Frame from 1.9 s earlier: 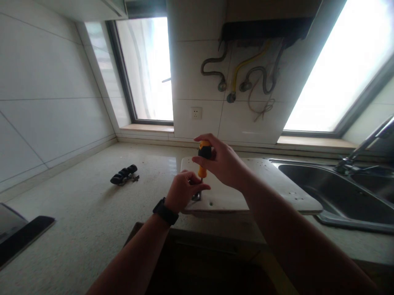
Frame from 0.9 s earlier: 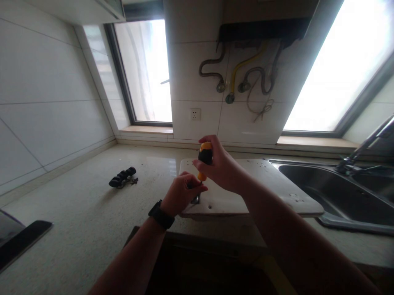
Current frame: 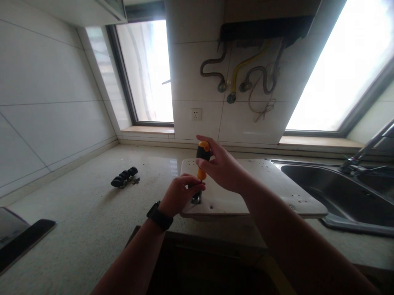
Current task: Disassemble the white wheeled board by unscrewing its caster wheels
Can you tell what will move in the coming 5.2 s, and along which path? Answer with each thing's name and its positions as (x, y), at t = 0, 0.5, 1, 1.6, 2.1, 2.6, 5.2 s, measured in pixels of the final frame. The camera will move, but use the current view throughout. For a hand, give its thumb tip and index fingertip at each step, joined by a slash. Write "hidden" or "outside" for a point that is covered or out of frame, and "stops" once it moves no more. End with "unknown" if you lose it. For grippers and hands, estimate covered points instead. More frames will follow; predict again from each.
orange and black screwdriver: (203, 166) (204, 165) (202, 166) (206, 167) (221, 167) (242, 200) (276, 244)
left hand: (205, 186)/(204, 187) (210, 185)/(199, 188) (205, 187)/(207, 186) (210, 188)/(201, 188) (189, 177)/(195, 185) (193, 217)/(196, 210) (193, 196)/(193, 180)
right hand: (198, 161)/(196, 139) (194, 161)/(200, 150) (204, 165)/(198, 144) (198, 161)/(204, 150) (224, 157)/(232, 151) (260, 188)/(260, 186) (290, 225)/(282, 219)

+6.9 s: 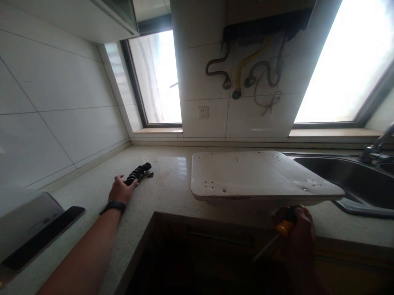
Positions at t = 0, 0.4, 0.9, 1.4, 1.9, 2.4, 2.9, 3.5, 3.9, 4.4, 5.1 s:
orange and black screwdriver: (283, 230) (282, 231) (281, 231) (278, 196) (241, 159) (226, 153) (228, 150) (228, 151) (228, 151) (228, 152) (226, 148)
left hand: (137, 179)/(123, 176) (155, 180)/(147, 170) (191, 200)/(188, 181) (190, 205)/(191, 185) (186, 203)/(189, 184) (189, 194)/(194, 179) (229, 176)/(234, 176) (232, 177)/(225, 179) (230, 181)/(235, 181) (233, 180)/(229, 183) (228, 182)/(232, 180)
right hand: (296, 209)/(294, 211) (295, 209)/(292, 212) (292, 208)/(289, 212) (286, 171)/(294, 173) (240, 144)/(253, 138) (218, 154)/(225, 142) (229, 147)/(221, 134) (225, 148)/(223, 135) (233, 149)/(226, 128) (227, 150)/(223, 130) (230, 144)/(225, 128)

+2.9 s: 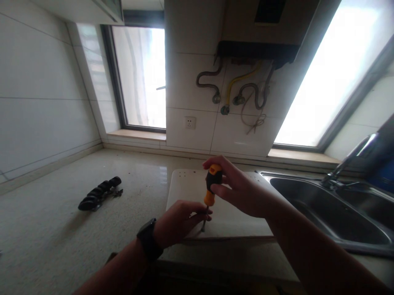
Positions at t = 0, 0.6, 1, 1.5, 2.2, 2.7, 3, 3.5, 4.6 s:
left hand: (208, 217)/(214, 216) (212, 217)/(204, 218) (210, 224)/(215, 222) (213, 221)/(208, 223) (207, 224)/(212, 221) (212, 222)/(208, 222) (213, 223)/(207, 222) (210, 226)/(212, 225) (209, 225)/(210, 220)
right hand: (212, 188)/(204, 169) (207, 190)/(206, 169) (217, 192)/(211, 164) (209, 194)/(207, 162) (214, 186)/(209, 164) (208, 186)/(205, 160) (209, 186)/(206, 159) (216, 191)/(213, 164) (216, 191)/(207, 165)

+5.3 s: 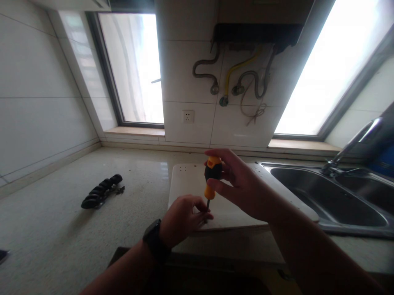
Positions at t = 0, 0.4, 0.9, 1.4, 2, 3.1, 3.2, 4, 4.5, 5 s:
orange and black screwdriver: (211, 188) (210, 189) (211, 190) (215, 187) (267, 199) (258, 221) (258, 221) (256, 223) stops
long metal bolt: hidden hidden hidden (205, 221) (204, 220) (206, 217) (203, 210) (114, 198) (111, 198) hidden
left hand: (214, 216)/(209, 217) (216, 217)/(205, 216) (213, 216)/(213, 216) (215, 213)/(204, 213) (206, 225)/(212, 223) (208, 215)/(206, 214) (205, 209)/(202, 207) (112, 202)/(113, 200) (111, 204)/(111, 200) (117, 202)/(119, 196)
right hand: (209, 183)/(205, 157) (210, 185)/(203, 161) (219, 186)/(207, 165) (211, 178)/(212, 167) (265, 166)/(273, 162) (255, 189)/(260, 189) (254, 189)/(260, 189) (251, 191)/(257, 190) stops

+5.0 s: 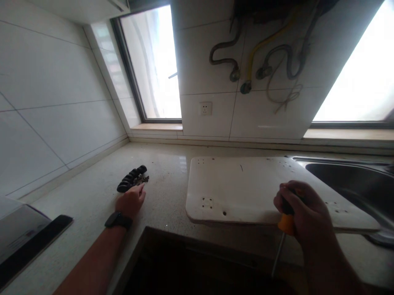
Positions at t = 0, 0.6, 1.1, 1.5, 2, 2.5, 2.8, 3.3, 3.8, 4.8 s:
orange and black screwdriver: (286, 224) (337, 261) outside outside (393, 236) (339, 207) (321, 206) (331, 205) (325, 200) (330, 201)
white board: (259, 191) (267, 196) (264, 194) (251, 191) stops
left hand: (144, 190)/(146, 184) (202, 226)/(216, 220) (186, 213)/(199, 207) (171, 194)/(177, 183) (176, 197)/(169, 181) unknown
right hand: (280, 188)/(288, 188) (335, 213)/(343, 215) outside outside outside (340, 194)/(334, 166) (311, 193)/(292, 167) (340, 190)/(324, 167) (335, 178)/(319, 152) (332, 190)/(317, 156)

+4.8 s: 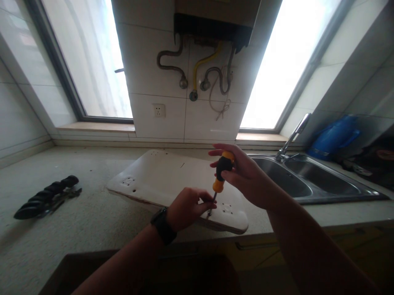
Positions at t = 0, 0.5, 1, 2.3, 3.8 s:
orange and black screwdriver: (220, 180) (218, 177) (216, 180) (221, 177) (261, 189)
left hand: (217, 207)/(217, 206) (220, 205)/(212, 204) (217, 208)/(219, 207) (219, 208)/(217, 205) (211, 216)/(208, 213)
right hand: (222, 173)/(215, 149) (215, 173)/(217, 148) (222, 177)/(217, 149) (221, 173)/(215, 144) (275, 179)/(274, 176)

